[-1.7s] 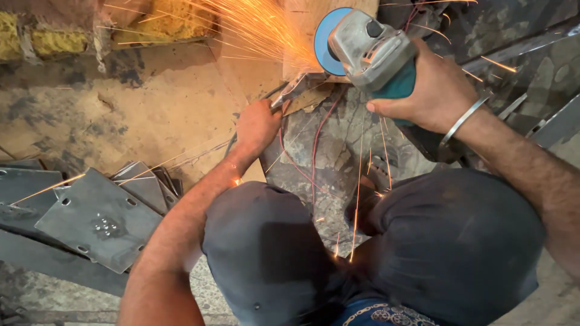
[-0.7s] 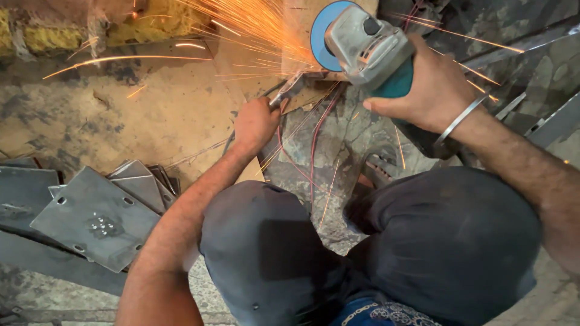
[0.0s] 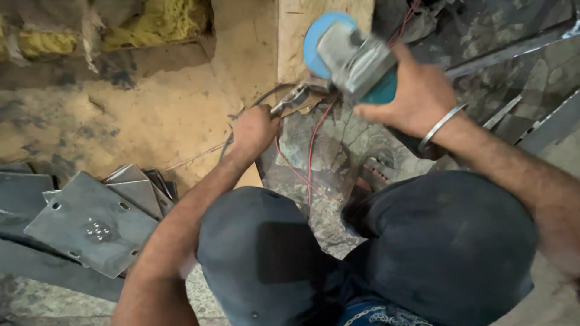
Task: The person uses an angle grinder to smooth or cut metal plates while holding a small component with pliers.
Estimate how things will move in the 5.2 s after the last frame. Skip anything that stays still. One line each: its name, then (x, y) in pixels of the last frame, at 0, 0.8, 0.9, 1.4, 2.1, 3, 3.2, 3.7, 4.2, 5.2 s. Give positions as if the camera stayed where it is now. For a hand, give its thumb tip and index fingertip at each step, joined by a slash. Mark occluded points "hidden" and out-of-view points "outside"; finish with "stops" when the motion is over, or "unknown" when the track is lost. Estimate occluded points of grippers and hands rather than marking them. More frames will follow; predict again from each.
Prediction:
teal angle grinder with blue disc: (370, 74) (410, 97) (408, 95) (404, 96) (404, 93) (368, 65) (371, 68) (451, 48) (522, 87) (430, 85)
L-shaped metal piece with loop: (292, 98) (295, 98) (295, 98) (294, 99) (298, 96) (299, 92) (296, 89) (290, 83) (366, 93) (334, 105)
left hand: (278, 114)/(269, 116) (286, 119)/(274, 124) (285, 120)/(274, 126) (286, 118)/(273, 125) (290, 119)/(278, 124) (293, 112)/(281, 121) (295, 113)/(281, 120) (283, 115)/(269, 117) (349, 126)/(331, 124) (342, 123)/(335, 140)
right hand: (363, 106)/(396, 45) (410, 135)/(432, 73) (407, 134)/(428, 68) (404, 135)/(423, 75) (402, 132)/(424, 76) (360, 105)/(397, 48) (363, 110)/(394, 52) (419, 82)/(453, 27) (486, 77)/(535, 42) (409, 121)/(439, 65)

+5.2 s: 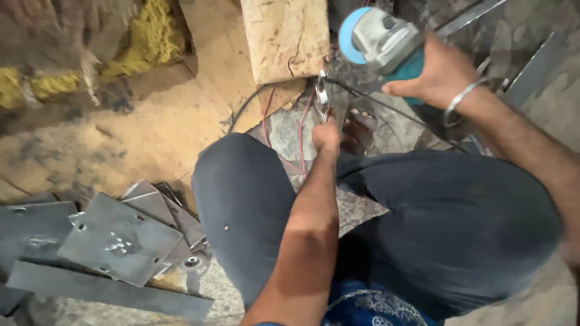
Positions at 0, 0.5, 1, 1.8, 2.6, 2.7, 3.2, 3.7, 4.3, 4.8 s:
teal angle grinder with blue disc: (401, 56) (370, 57) (365, 56) stops
right hand: (388, 92)/(407, 37) (365, 88)/(387, 49) (360, 86)/(383, 44) (361, 87)/(384, 45) (359, 88)/(382, 45) (360, 86)/(383, 42) (360, 88)/(382, 47) (361, 90)/(382, 48) (361, 86)/(384, 42) (360, 88)/(383, 47)

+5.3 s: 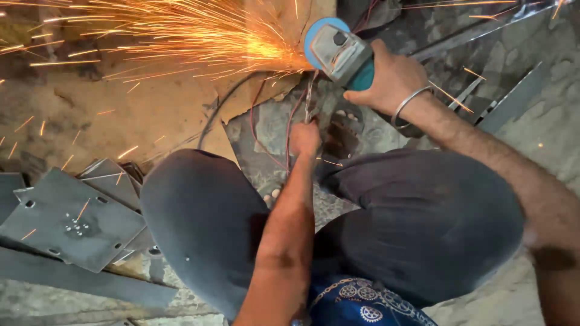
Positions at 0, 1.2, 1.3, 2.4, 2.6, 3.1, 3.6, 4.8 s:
teal angle grinder with blue disc: (353, 65) (361, 64) (358, 66) (367, 67) (364, 68) (361, 67) (375, 57) (389, 77)
left hand: (315, 119)/(309, 127) (320, 118)/(312, 127) (322, 116)/(310, 130) (318, 120)/(312, 126) (318, 118)/(311, 126) (318, 119)/(308, 129) (318, 118)/(312, 130) (313, 112)/(304, 107)
right hand: (348, 96)/(376, 56) (349, 96)/(378, 53) (348, 100)/(376, 59) (355, 100)/(383, 61) (353, 101)/(384, 60) (351, 98)/(376, 48) (361, 88)/(398, 50) (377, 110)/(404, 64)

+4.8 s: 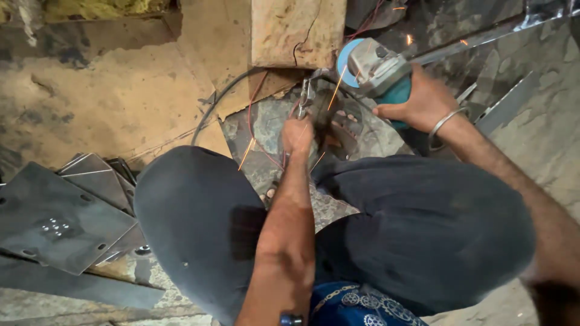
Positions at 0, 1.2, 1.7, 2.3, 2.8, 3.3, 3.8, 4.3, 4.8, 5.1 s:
teal angle grinder with blue disc: (390, 80) (385, 88) (387, 79) (390, 95) (377, 84) (384, 98) (385, 89) (381, 84) (396, 84) (406, 76)
left hand: (310, 111)/(300, 105) (298, 114)/(290, 120) (297, 112)/(289, 118) (300, 108)/(291, 119) (292, 111)/(282, 117) (297, 115)/(288, 122) (293, 116)/(280, 124) (290, 114)/(277, 119) (298, 116)/(287, 121) (309, 117)/(292, 126)
right hand: (377, 113)/(405, 68) (379, 123)/(404, 75) (381, 108)/(387, 78) (384, 117)/(386, 73) (377, 120)/(404, 74) (380, 128)/(406, 89) (382, 118)/(408, 78) (374, 118)/(387, 69) (385, 118)/(401, 75) (392, 110)/(403, 71)

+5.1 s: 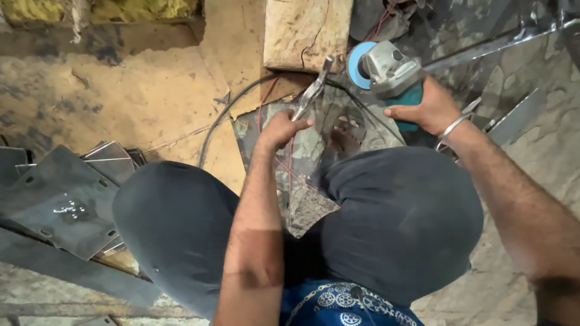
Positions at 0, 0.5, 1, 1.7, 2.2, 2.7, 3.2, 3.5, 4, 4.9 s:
teal angle grinder with blue disc: (400, 82) (379, 73) (375, 60) (392, 46) (380, 55) (399, 58) (407, 60) (377, 52) (354, 47) (371, 73)
L-shaped metal piece with loop: (314, 91) (313, 92) (312, 93) (313, 89) (316, 94) (315, 88) (308, 87) (306, 88) (303, 90) (275, 83)
left hand: (312, 121)/(296, 130) (309, 123)/(293, 126) (298, 125)/(293, 123) (296, 119)/(287, 118) (304, 127)/(296, 127) (307, 115)/(292, 120) (303, 111)/(293, 107) (300, 109)/(297, 104) (301, 110)/(295, 106) (277, 94)/(275, 92)
right hand: (387, 113)/(398, 78) (367, 103)/(391, 62) (365, 93)/(393, 55) (379, 75)/(382, 47) (372, 90)/(389, 44) (384, 85)/(411, 49) (391, 90)/(402, 60) (366, 87)/(384, 44) (353, 81)/(377, 37) (366, 99)/(368, 74)

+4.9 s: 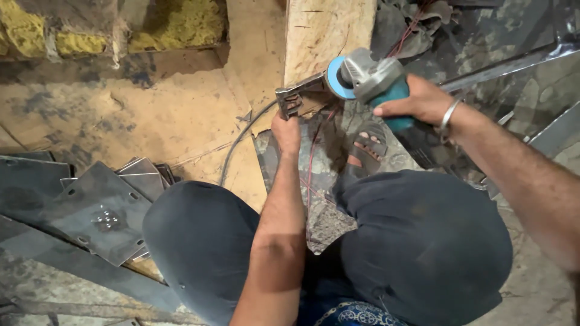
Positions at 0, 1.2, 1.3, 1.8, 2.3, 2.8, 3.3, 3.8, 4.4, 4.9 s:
teal angle grinder with blue disc: (385, 88) (364, 95) (367, 100) (378, 92) (370, 63) (354, 37) (309, 63) (314, 39) (329, 70) (325, 69)
L-shaped metal piece with loop: (291, 96) (289, 91) (290, 88) (291, 89) (286, 73) (289, 75) (289, 94) (292, 79) (295, 81) (301, 81)
left hand: (293, 107)/(292, 105) (300, 110)/(294, 99) (302, 114)/(297, 106) (308, 112)/(306, 117) (282, 103)/(291, 96) (285, 106)/(295, 105) (298, 112)/(305, 118) (300, 111)/(306, 118) (307, 111)/(313, 118) (318, 109)/(319, 108)
right hand: (379, 114)/(382, 88) (359, 125)/(374, 87) (362, 132)/(375, 91) (376, 120)/(372, 91) (359, 97)/(383, 55) (346, 67)/(376, 24) (318, 94)/(330, 45) (325, 70)/(339, 18) (339, 101)/(359, 54) (334, 102)/(354, 53)

